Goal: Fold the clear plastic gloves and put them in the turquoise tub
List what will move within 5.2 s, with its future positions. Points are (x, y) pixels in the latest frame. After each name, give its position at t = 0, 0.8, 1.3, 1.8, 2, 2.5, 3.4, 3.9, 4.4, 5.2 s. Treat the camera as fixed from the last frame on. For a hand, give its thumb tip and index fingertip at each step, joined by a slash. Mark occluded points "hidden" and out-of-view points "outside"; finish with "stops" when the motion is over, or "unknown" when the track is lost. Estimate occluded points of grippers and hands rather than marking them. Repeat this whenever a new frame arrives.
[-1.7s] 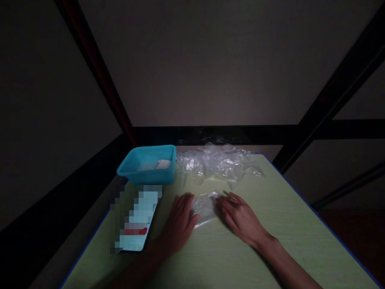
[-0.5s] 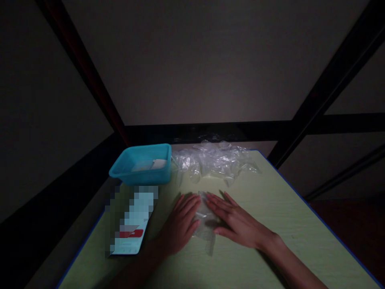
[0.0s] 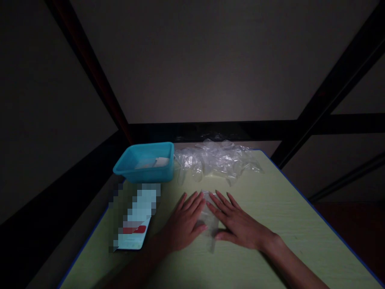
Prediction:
clear plastic glove: (208, 218) (205, 216) (206, 216) (207, 215) (206, 216) (206, 216) (206, 217) (201, 207) (205, 209) (205, 210)
left hand: (203, 226)/(209, 203) (196, 204)/(199, 187) (191, 211)/(194, 195) (192, 211)/(194, 195) (192, 211)/(195, 195) (192, 211)/(195, 197) (208, 209)/(205, 206) (198, 196)/(198, 197) (198, 203)/(190, 183) (198, 203)/(196, 190)
right hand: (213, 240)/(205, 204) (217, 213)/(212, 194) (216, 203)/(220, 198) (217, 202)/(221, 191) (218, 200)/(220, 186) (219, 201)/(224, 183) (218, 199)/(221, 184) (210, 205)/(212, 192) (213, 202)/(217, 191) (212, 203)/(216, 196)

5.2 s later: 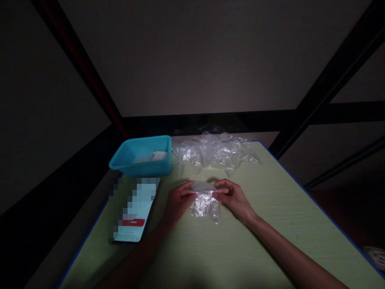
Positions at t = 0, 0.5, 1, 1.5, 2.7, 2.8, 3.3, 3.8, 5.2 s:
left hand: (197, 195)/(195, 182) (197, 194)/(194, 183) (197, 193)/(192, 178) (194, 189)/(190, 176) (197, 193)/(192, 180) (198, 195)/(194, 179) (202, 200)/(204, 191) (201, 200)/(202, 193) (202, 206)/(201, 185)
right hand: (211, 195)/(215, 188) (211, 194)/(215, 186) (216, 196)/(214, 178) (218, 195)/(219, 171) (212, 193)/(213, 175) (212, 192)/(214, 175) (214, 192)/(221, 188) (209, 203)/(209, 193) (211, 207)/(205, 184)

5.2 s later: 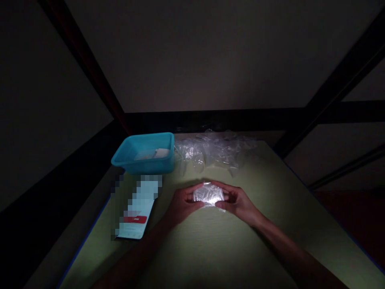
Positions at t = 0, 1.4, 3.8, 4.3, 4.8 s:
clear plastic glove: (208, 194) (211, 190) (159, 157) stops
left hand: (205, 205)/(204, 184) (154, 167)/(147, 165) (152, 167)/(148, 170) (152, 165)/(150, 170) (151, 165)/(150, 167)
right hand: (214, 207)/(208, 183) (215, 199)/(214, 180) (154, 152)/(155, 147) unknown

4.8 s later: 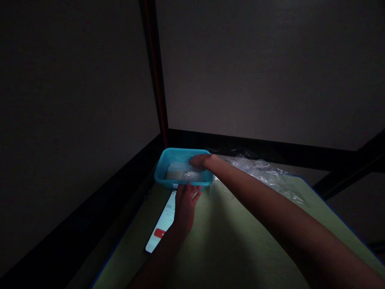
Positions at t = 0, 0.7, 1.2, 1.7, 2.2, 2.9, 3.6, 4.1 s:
left hand: (190, 182)/(188, 183) (191, 181)/(190, 182) (191, 181)/(189, 182) (191, 180)/(189, 183) (189, 182)/(188, 183) (193, 181)/(188, 184) (194, 183)/(189, 180) (215, 203)/(217, 199)
right hand: (191, 173)/(190, 168) (190, 178)/(190, 174) (187, 177)/(187, 173) (177, 173)/(177, 169) (174, 178)/(174, 176) (232, 179)/(226, 180) (268, 212)/(256, 202) (253, 201)/(243, 189)

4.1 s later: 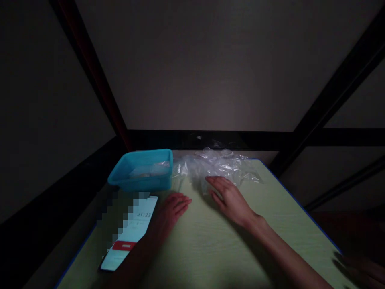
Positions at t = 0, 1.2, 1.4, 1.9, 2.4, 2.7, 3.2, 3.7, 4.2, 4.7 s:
clear plastic glove: (208, 173) (198, 227) (198, 233) (209, 239) stops
left hand: (178, 199)/(179, 195) (185, 209)/(178, 192) (180, 209)/(166, 188) (215, 285)/(230, 247) outside/(235, 259) outside/(233, 259) unknown
right hand: (210, 190)/(203, 180) (212, 261)/(204, 215) (213, 273)/(202, 223) (218, 216)/(214, 199) (225, 205)/(229, 185) (226, 205)/(222, 197) (229, 225)/(220, 208) (239, 192)/(240, 186) (228, 207)/(225, 192) (232, 203)/(226, 197)

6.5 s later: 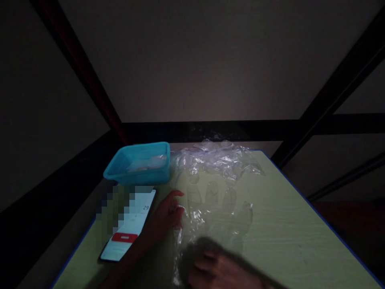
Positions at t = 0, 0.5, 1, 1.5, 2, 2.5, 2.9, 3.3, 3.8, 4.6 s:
clear plastic glove: (208, 229) (211, 243) (217, 271) (204, 214) (203, 211) (201, 205) (202, 205) (203, 203) stops
left hand: (183, 208)/(183, 197) (176, 199)/(177, 193) (188, 219)/(202, 228) (171, 185)/(183, 192) (181, 214)/(175, 189) (190, 240)/(198, 232) (182, 246)/(200, 237) (179, 233)/(197, 223) (185, 220)/(191, 196) (180, 212)/(182, 191)

